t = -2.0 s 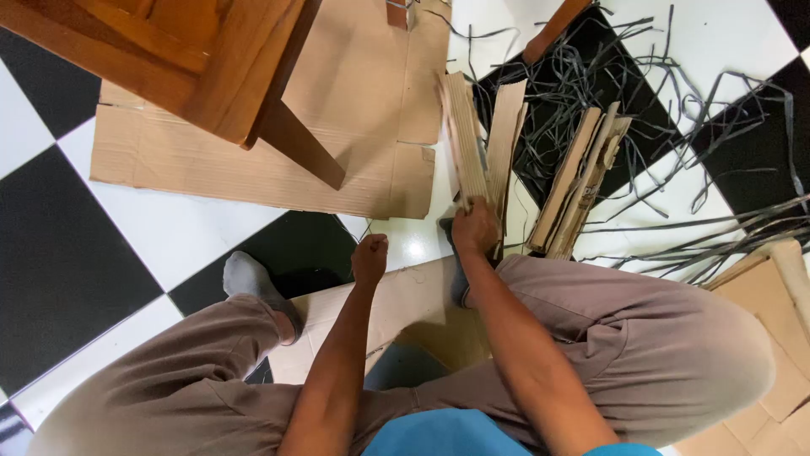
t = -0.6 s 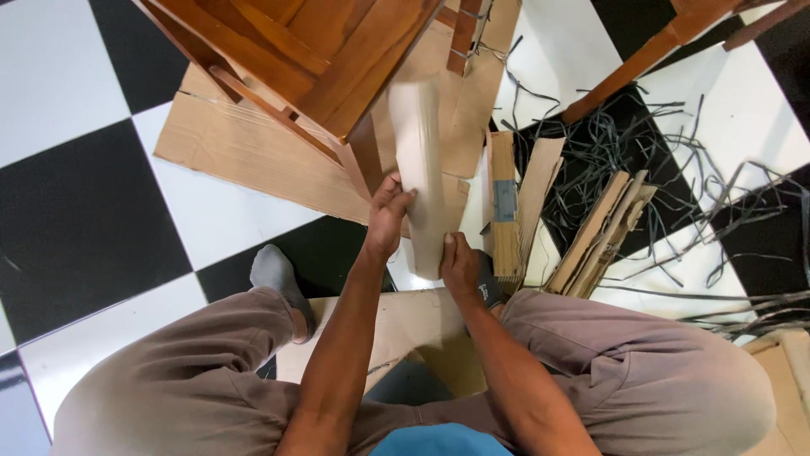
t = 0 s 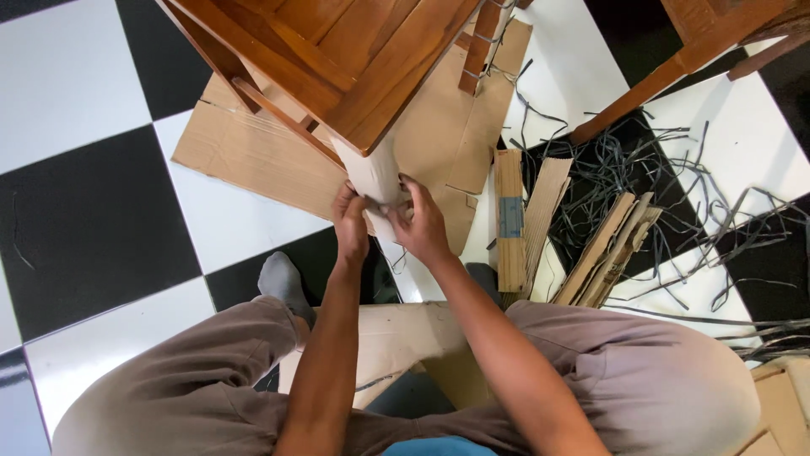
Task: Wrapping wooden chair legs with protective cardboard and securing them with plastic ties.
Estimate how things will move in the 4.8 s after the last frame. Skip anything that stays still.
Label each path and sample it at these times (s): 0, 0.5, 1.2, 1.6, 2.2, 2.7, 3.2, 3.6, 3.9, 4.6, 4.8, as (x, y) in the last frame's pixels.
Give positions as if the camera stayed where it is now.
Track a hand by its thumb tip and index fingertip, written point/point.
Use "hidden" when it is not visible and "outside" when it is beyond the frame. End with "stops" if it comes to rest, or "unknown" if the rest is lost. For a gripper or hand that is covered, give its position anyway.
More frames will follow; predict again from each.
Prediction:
pale corrugated cardboard strip: (376, 180) (371, 164) (376, 188) (378, 200) (373, 175) (374, 181) stops
bunch of cardboard strips with blue tape: (523, 223) (523, 223) (523, 223) (523, 223) (523, 223) (523, 223) (517, 214) (531, 192) (450, 170) (416, 159) (416, 159)
left hand: (373, 206)/(373, 191) (361, 187)/(357, 162) (389, 211)/(349, 191) (400, 207)/(354, 189) (398, 199)/(354, 177) (404, 237)/(359, 223) (411, 259)/(395, 246) (414, 263)/(401, 249) (414, 262)/(402, 250) (419, 259)/(410, 256) (417, 263)/(410, 259)
right hand: (383, 208)/(402, 176) (373, 188)/(391, 164) (404, 210)/(427, 190) (433, 227)/(453, 218) (431, 242)/(445, 232) (481, 237)/(508, 228) (511, 269)/(519, 270) (526, 258)/(543, 245) (485, 228)/(491, 210) (474, 243)/(487, 231) (474, 259)/(486, 242)

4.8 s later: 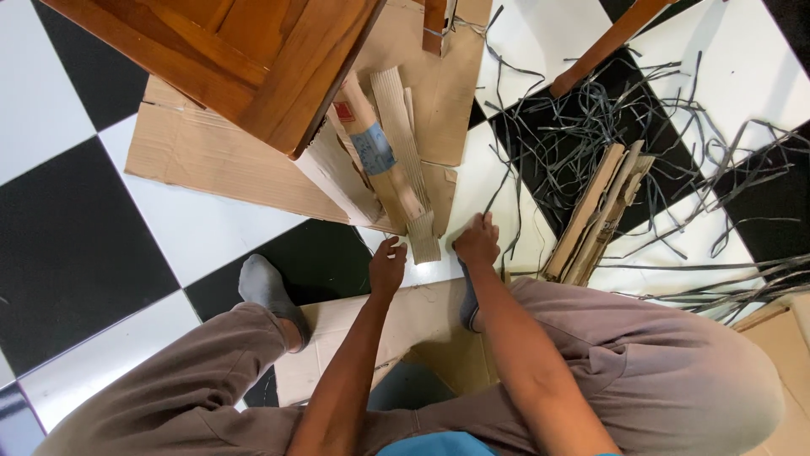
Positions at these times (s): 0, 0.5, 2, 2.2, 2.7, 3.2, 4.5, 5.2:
pale corrugated cardboard strip: (337, 177) (337, 177) (308, 113) (309, 106) (304, 101) (295, 102) (261, 90) (261, 90)
black plastic tie: (497, 189) (413, 144) (317, 44) (319, 25) (276, 31) (277, 64) (225, 72) (223, 71)
left hand: (403, 246)/(397, 241) (405, 215)/(409, 216) (344, 91)/(284, 63) (350, 89)/(298, 59) (349, 91)/(310, 65) (343, 120)/(309, 68) (296, 105)/(291, 108) (303, 106)/(297, 118)
right hand: (464, 233)/(475, 214) (413, 226)/(407, 226) (376, 63)/(375, 65) (382, 59)/(373, 56) (332, 77)/(317, 73) (293, 115)/(322, 87) (320, 104)/(335, 84) (314, 107)/(314, 110)

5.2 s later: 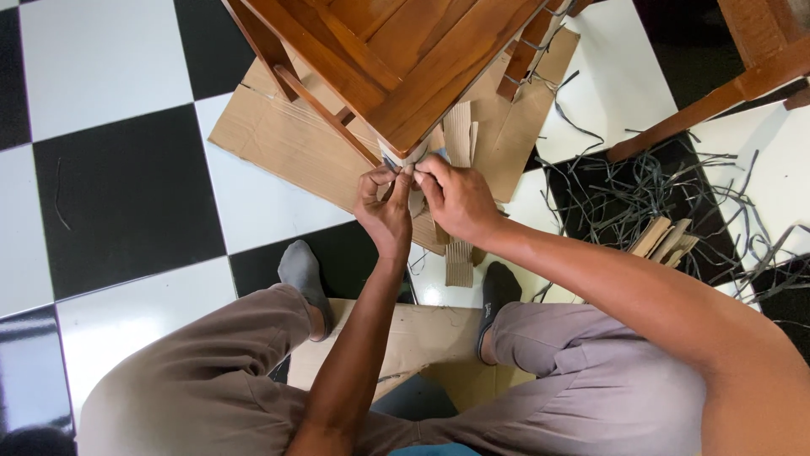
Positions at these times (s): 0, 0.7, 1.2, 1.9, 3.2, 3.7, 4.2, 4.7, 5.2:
black plastic tie: (405, 166) (392, 184) (401, 180) (405, 184) (406, 173) (405, 171) (399, 172) (399, 173) (393, 178)
left hand: (406, 168)/(397, 177) (393, 187)/(395, 192) (400, 185)/(400, 186) (403, 192)/(391, 183) (399, 172)/(400, 176) (403, 173)/(406, 173) (393, 170)/(400, 175) (392, 178)/(392, 174) (393, 178)/(389, 175)
right hand: (420, 175)/(420, 177) (412, 208)/(401, 209) (419, 188)/(422, 198) (402, 174)/(403, 184) (420, 184)/(417, 179) (422, 189)/(413, 166) (418, 199)/(401, 171) (425, 187)/(399, 174) (404, 184)/(403, 186)

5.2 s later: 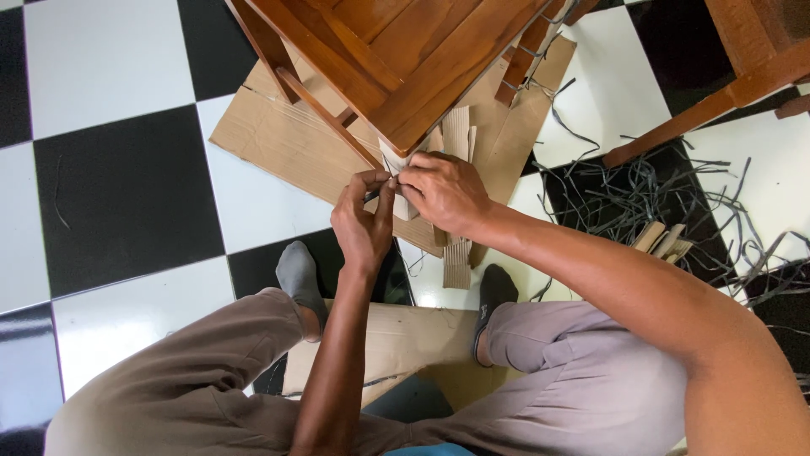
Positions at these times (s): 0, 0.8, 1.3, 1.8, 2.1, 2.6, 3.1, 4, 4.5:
black plastic tie: (394, 180) (390, 177) (388, 171) (395, 180) (395, 176) (402, 166) (405, 165) (412, 176) (409, 182)
left hand: (394, 180)/(390, 178) (384, 181)/(389, 179) (387, 179)/(387, 169) (398, 186)/(395, 198) (388, 180)/(384, 196) (379, 162)/(377, 177) (381, 173)/(387, 195) (421, 192)/(424, 193) (418, 202)/(407, 191)
right hand: (404, 186)/(404, 188) (399, 181)/(401, 180) (403, 176)/(395, 177) (409, 185)/(404, 183) (412, 182)/(407, 173) (426, 172)/(424, 171) (435, 171)/(433, 170) (417, 185)/(419, 181) (418, 182)/(413, 181)

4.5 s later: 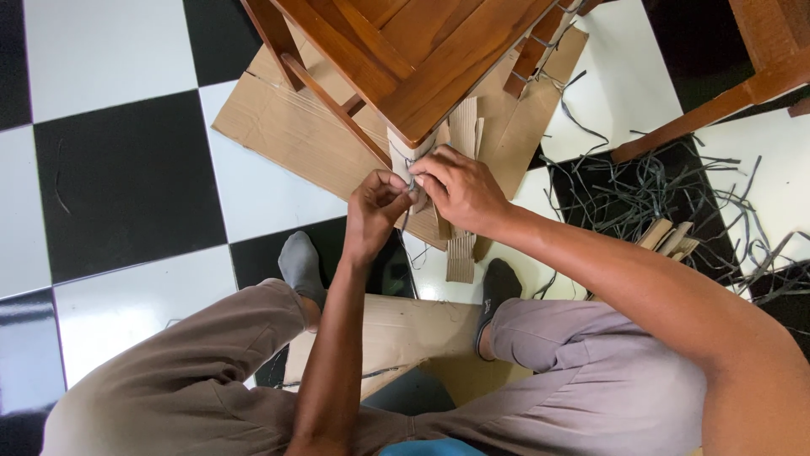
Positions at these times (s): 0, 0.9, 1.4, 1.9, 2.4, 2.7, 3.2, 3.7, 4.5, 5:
black plastic tie: (411, 177) (408, 170) (403, 163) (407, 164) (406, 163) (408, 163) (412, 161) (408, 161) (411, 172) (411, 172)
left hand: (420, 198)/(410, 186) (402, 171)/(406, 171) (403, 174)/(405, 173) (418, 186)/(409, 176) (407, 180)/(405, 177) (407, 175)/(407, 177) (409, 176)/(409, 183) (407, 177)/(408, 182) (445, 253)/(442, 253) (468, 286)/(464, 270)
right hand: (420, 177)/(416, 176) (416, 175)/(415, 175) (416, 172)/(410, 170) (418, 179)/(415, 175) (421, 178)/(415, 177) (429, 156)/(428, 158) (431, 148)/(438, 144) (432, 132)/(437, 133) (537, 211)/(543, 218) (551, 278)/(553, 266)

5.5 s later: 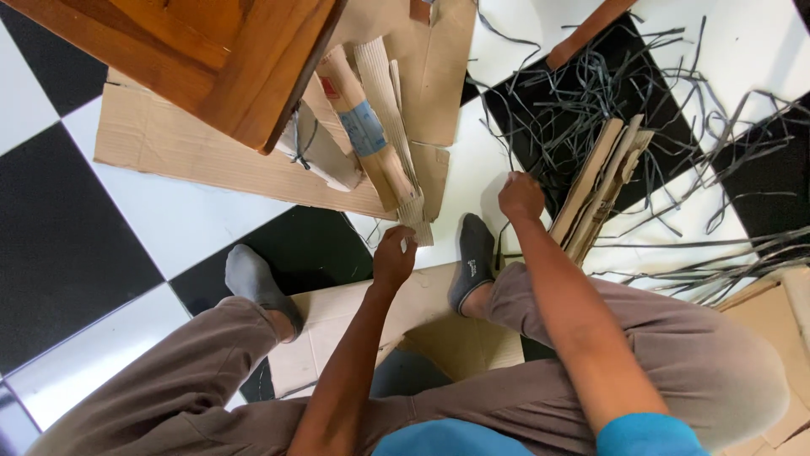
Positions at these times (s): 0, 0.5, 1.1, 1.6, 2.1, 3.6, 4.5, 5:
black plastic tie: (511, 171) (460, 167) (356, 122) (333, 118) (329, 138) (318, 162) (308, 156) (308, 158)
left hand: (412, 242)/(414, 234) (401, 230)/(405, 222) (268, 156)/(268, 147) (279, 132)/(280, 118) (292, 155)/(291, 159) (318, 155)/(319, 158) (301, 152)/(318, 155) (281, 152)/(314, 156)
right hand: (508, 186)/(507, 182) (460, 168)/(461, 165) (350, 113)/(350, 105) (339, 118)/(336, 113) (346, 127)/(348, 128) (327, 176)/(328, 161) (318, 161)/(313, 159) (318, 159)/(320, 152)

